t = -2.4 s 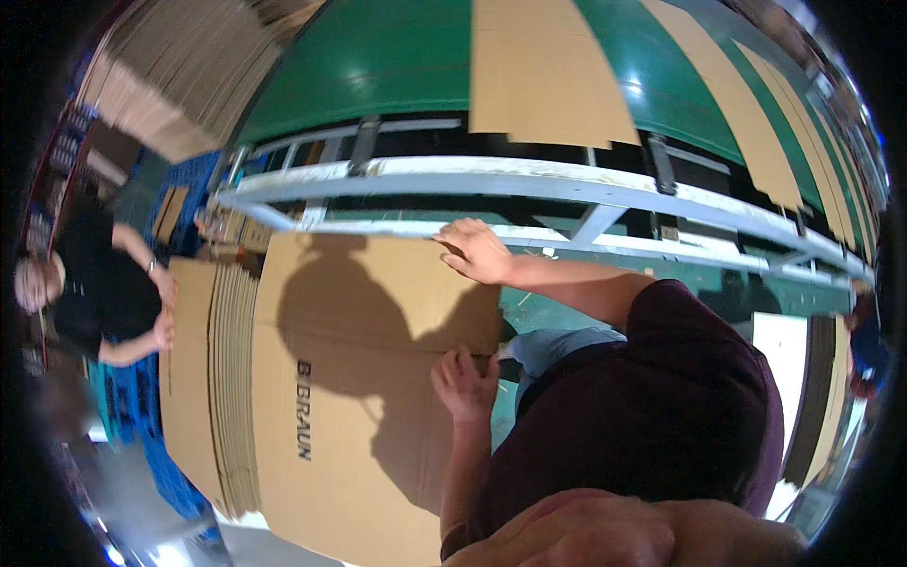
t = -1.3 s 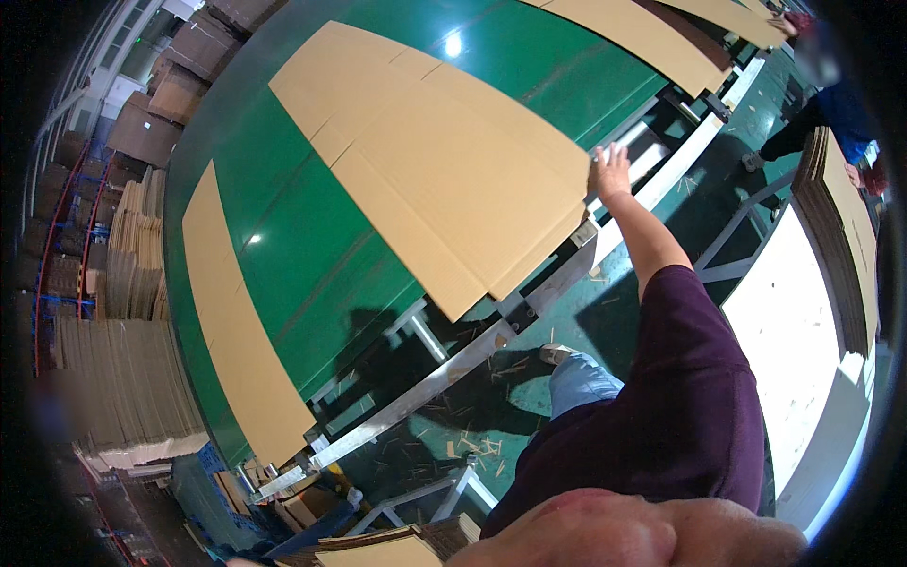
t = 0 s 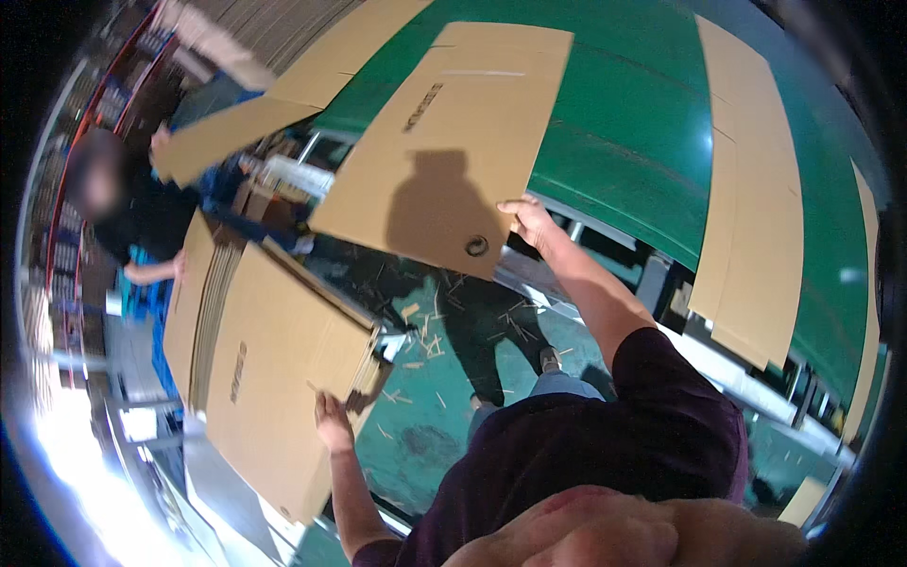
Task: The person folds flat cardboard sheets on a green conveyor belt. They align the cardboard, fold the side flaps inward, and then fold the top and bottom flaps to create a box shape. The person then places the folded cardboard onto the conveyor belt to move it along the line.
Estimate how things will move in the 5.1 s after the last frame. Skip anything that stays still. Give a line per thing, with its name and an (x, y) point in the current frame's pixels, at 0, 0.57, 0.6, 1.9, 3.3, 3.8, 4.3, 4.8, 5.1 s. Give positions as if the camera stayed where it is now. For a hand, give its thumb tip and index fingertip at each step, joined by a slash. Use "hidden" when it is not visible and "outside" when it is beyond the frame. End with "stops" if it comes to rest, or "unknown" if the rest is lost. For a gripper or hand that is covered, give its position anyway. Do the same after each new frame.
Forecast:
B|BRAUN printed cardboard sheet: (446, 142) (309, 361) (305, 362) (296, 382) (363, 382) (332, 381) (321, 373) (294, 376) (294, 376)
B|BRAUN printed cardboard sheet: hidden hidden hidden hidden hidden (645, 260) (645, 260) (645, 260) (649, 165)
left hand: (339, 404)/(329, 392) (356, 393)/(342, 382) (356, 392)/(342, 381) (346, 403)/(334, 395) (244, 473)/(259, 485) (315, 418)/(293, 403) (357, 400)/(334, 383) (341, 408)/(324, 391) (337, 412)/(319, 395)
right hand: (495, 209)/(495, 201) (381, 359)/(378, 348) (377, 354)/(377, 339) (351, 384)/(341, 385) (288, 291)/(299, 267) (292, 296)/(291, 261) (323, 329)/(316, 300) (617, 247)/(624, 234) (702, 314)/(718, 293)

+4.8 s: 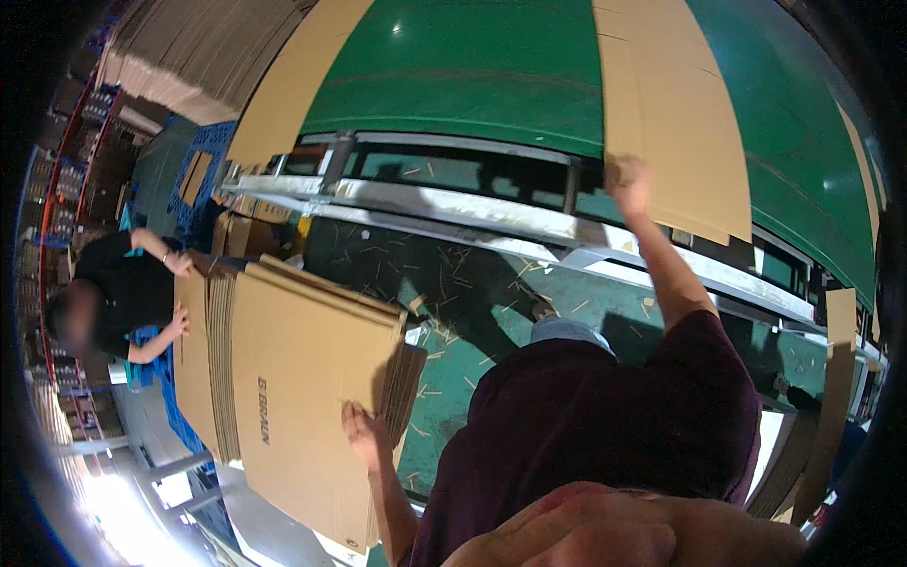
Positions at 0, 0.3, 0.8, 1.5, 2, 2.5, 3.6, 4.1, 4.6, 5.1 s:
B|BRAUN printed cardboard sheet: (673, 113) (637, 100) (570, 75) (538, 146) (367, 230) (305, 411) (293, 392) (303, 403) stops
left hand: (379, 413)/(356, 401) (376, 419)/(352, 406) (376, 409)/(353, 394) (379, 411)/(354, 400) (385, 395)/(355, 388) (379, 403)/(369, 386) (403, 400)/(383, 391) (395, 394)/(384, 392) (396, 396)/(379, 393) (401, 391)/(376, 389)
right hand: (622, 179)/(627, 166) (709, 232)/(720, 210) (652, 182)/(645, 170) (603, 187)/(597, 182) (471, 264)/(460, 247) (389, 397)/(384, 399) (373, 284)/(358, 264) (384, 379)/(378, 373) (381, 383)/(357, 391) (391, 377)/(364, 389)

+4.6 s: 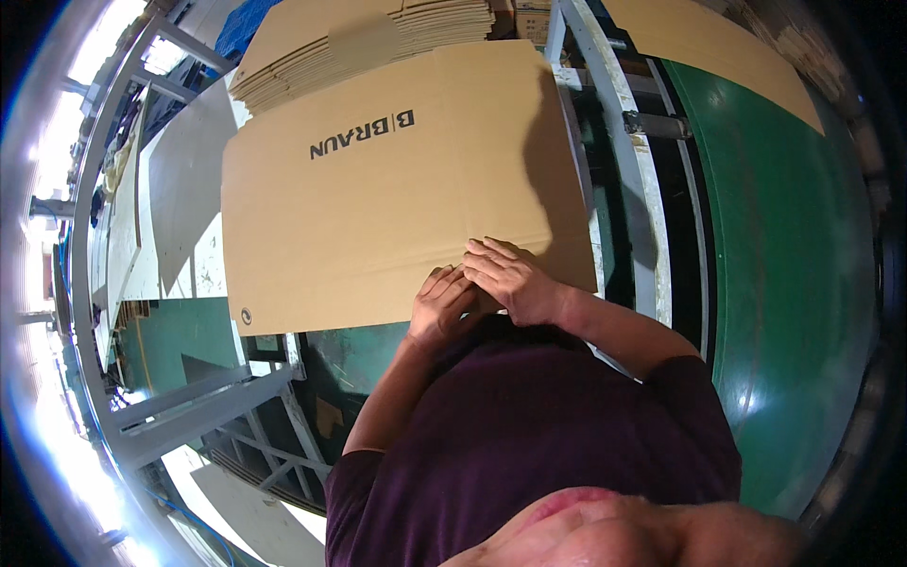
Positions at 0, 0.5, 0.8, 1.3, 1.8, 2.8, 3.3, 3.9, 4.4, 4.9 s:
B|BRAUN printed cardboard sheet: (408, 191) (404, 189) (406, 190) (398, 192) (384, 194) (387, 185) (400, 177) stops
left hand: (478, 308)/(475, 291) (484, 309)/(478, 285) (481, 308)/(481, 273) (475, 314)/(473, 280) (422, 316)/(424, 278) (474, 306)/(473, 265) (452, 303)/(450, 266) (457, 300)/(460, 267) (473, 294)/(472, 265) (473, 304)/(474, 266)
right hand: (494, 294)/(472, 270) (499, 296)/(472, 271) (510, 296)/(486, 250) (540, 206)/(567, 165) (455, 212)/(463, 172) (456, 216)/(466, 177) (514, 294)/(526, 257) (760, 521)/(722, 525) outside outside

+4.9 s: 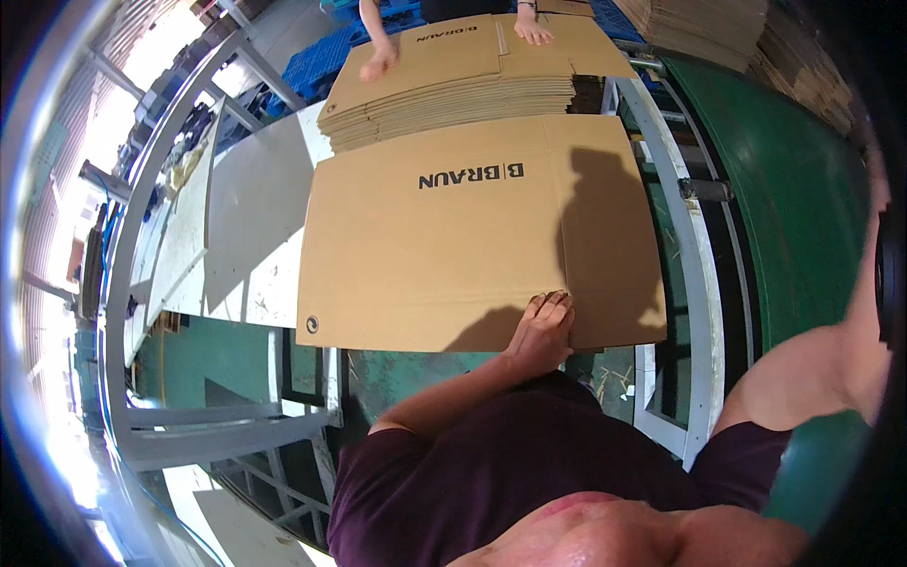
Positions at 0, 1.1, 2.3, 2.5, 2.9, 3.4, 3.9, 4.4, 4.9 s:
B|BRAUN printed cardboard sheet: hidden (808, 502) (808, 502) (808, 502) (808, 502) (797, 460) (826, 392) (827, 333) (756, 288)
left hand: (568, 346)/(573, 310) (547, 346)/(557, 310) (555, 347)/(561, 312) (551, 348)/(556, 312) (542, 336)/(545, 298) (511, 312)/(529, 293) (524, 335)/(534, 300) (533, 341)/(552, 305) (541, 347)/(547, 307)

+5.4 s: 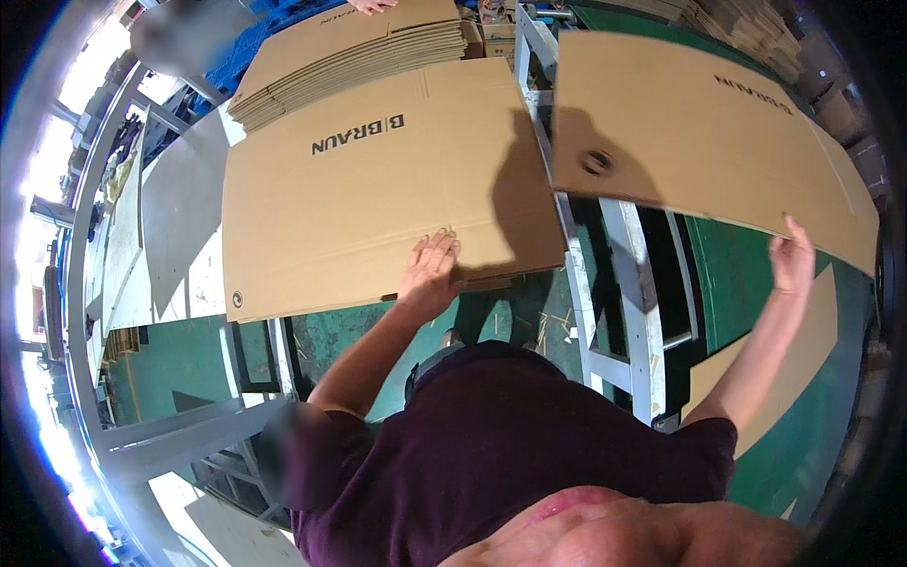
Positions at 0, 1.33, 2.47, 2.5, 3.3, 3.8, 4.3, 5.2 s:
B|BRAUN printed cardboard sheet: (716, 142) (425, 177) (399, 182) (400, 181) (405, 184) (402, 179) (394, 182) (419, 185)
left hand: (461, 282)/(457, 244) (477, 301)/(485, 276) (376, 224)/(364, 201) (347, 210)/(332, 194) (214, 217)/(218, 237) (222, 208)/(222, 231) (338, 201)/(338, 189) (479, 274)/(482, 256)
right hand: (789, 216)/(791, 211) (629, 272)/(624, 262) (533, 151)/(554, 138) (535, 138)/(557, 129) (513, 134)/(538, 120) (507, 129)/(530, 119) (510, 126)/(545, 119) (546, 185)/(573, 165)

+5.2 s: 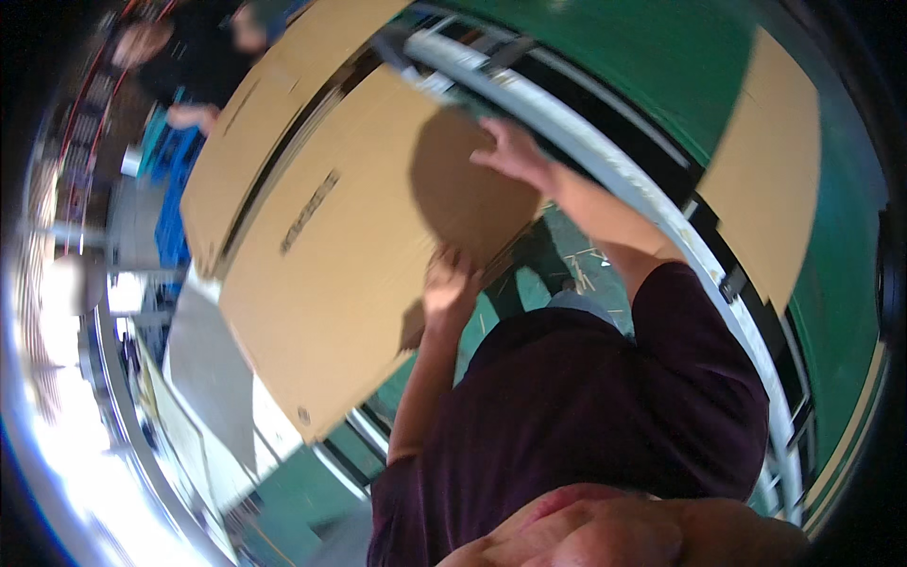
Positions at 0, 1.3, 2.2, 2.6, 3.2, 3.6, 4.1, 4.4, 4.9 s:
B|BRAUN printed cardboard sheet: (368, 241) (386, 222) (386, 222) hidden hidden hidden hidden hidden hidden
B|BRAUN printed cardboard sheet: (768, 170) (646, 79) (468, 94) (373, 247) (381, 254) (361, 268) (363, 261) (371, 253) (372, 237)
left hand: (475, 272)/(466, 256) (451, 286)/(443, 265) (477, 277)/(460, 259) (479, 274)/(476, 261) (479, 299)/(463, 279) (477, 297)/(466, 286) (473, 294)/(455, 274) (472, 302)/(447, 278) (445, 318)/(423, 292)
right hand: (473, 156)/(483, 121) (747, 67)/(767, 72) (512, 171)/(510, 143) (476, 266)/(466, 264) (579, 137)/(572, 131) (478, 271)/(467, 267) (476, 281)/(455, 274) (505, 285)/(492, 280) (678, 159)/(680, 138)

